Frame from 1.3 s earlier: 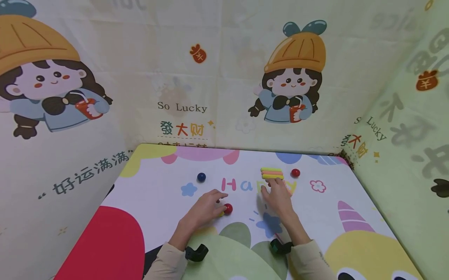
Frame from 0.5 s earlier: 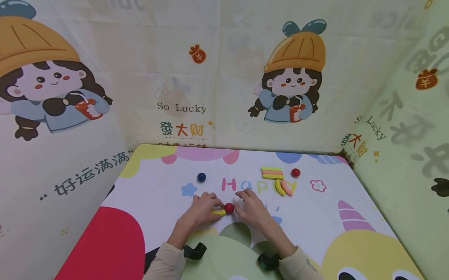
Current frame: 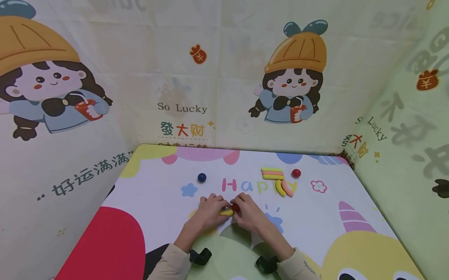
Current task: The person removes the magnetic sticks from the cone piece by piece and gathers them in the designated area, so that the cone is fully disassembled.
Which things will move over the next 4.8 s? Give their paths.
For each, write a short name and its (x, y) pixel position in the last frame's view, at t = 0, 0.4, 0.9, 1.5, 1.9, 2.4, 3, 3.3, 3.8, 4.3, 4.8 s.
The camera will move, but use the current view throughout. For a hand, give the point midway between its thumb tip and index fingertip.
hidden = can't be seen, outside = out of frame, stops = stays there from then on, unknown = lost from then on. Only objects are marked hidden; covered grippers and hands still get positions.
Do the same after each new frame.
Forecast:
red magnetic ball: (235, 208) (236, 209) (237, 209) (241, 203) (254, 191) (278, 178) (297, 177) (302, 179) stops
right hand: (230, 211) (230, 213) (232, 213) (237, 206) (251, 194) (276, 180) (296, 179) (302, 180) stops

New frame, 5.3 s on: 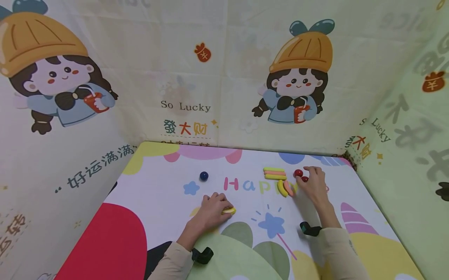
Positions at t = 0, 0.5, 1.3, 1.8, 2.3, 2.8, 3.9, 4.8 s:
curved yellow magnetic stick: (229, 211) (231, 211) (229, 211) (234, 211) (236, 211) (236, 211) (248, 203) (262, 189)
green magnetic ball: hidden hidden (218, 204) (223, 206) stops
left hand: (231, 213) (231, 208) (220, 207) (227, 209) stops
right hand: (303, 175) (287, 172) (252, 190) (238, 208) (234, 214) (234, 216) (246, 206) (260, 192)

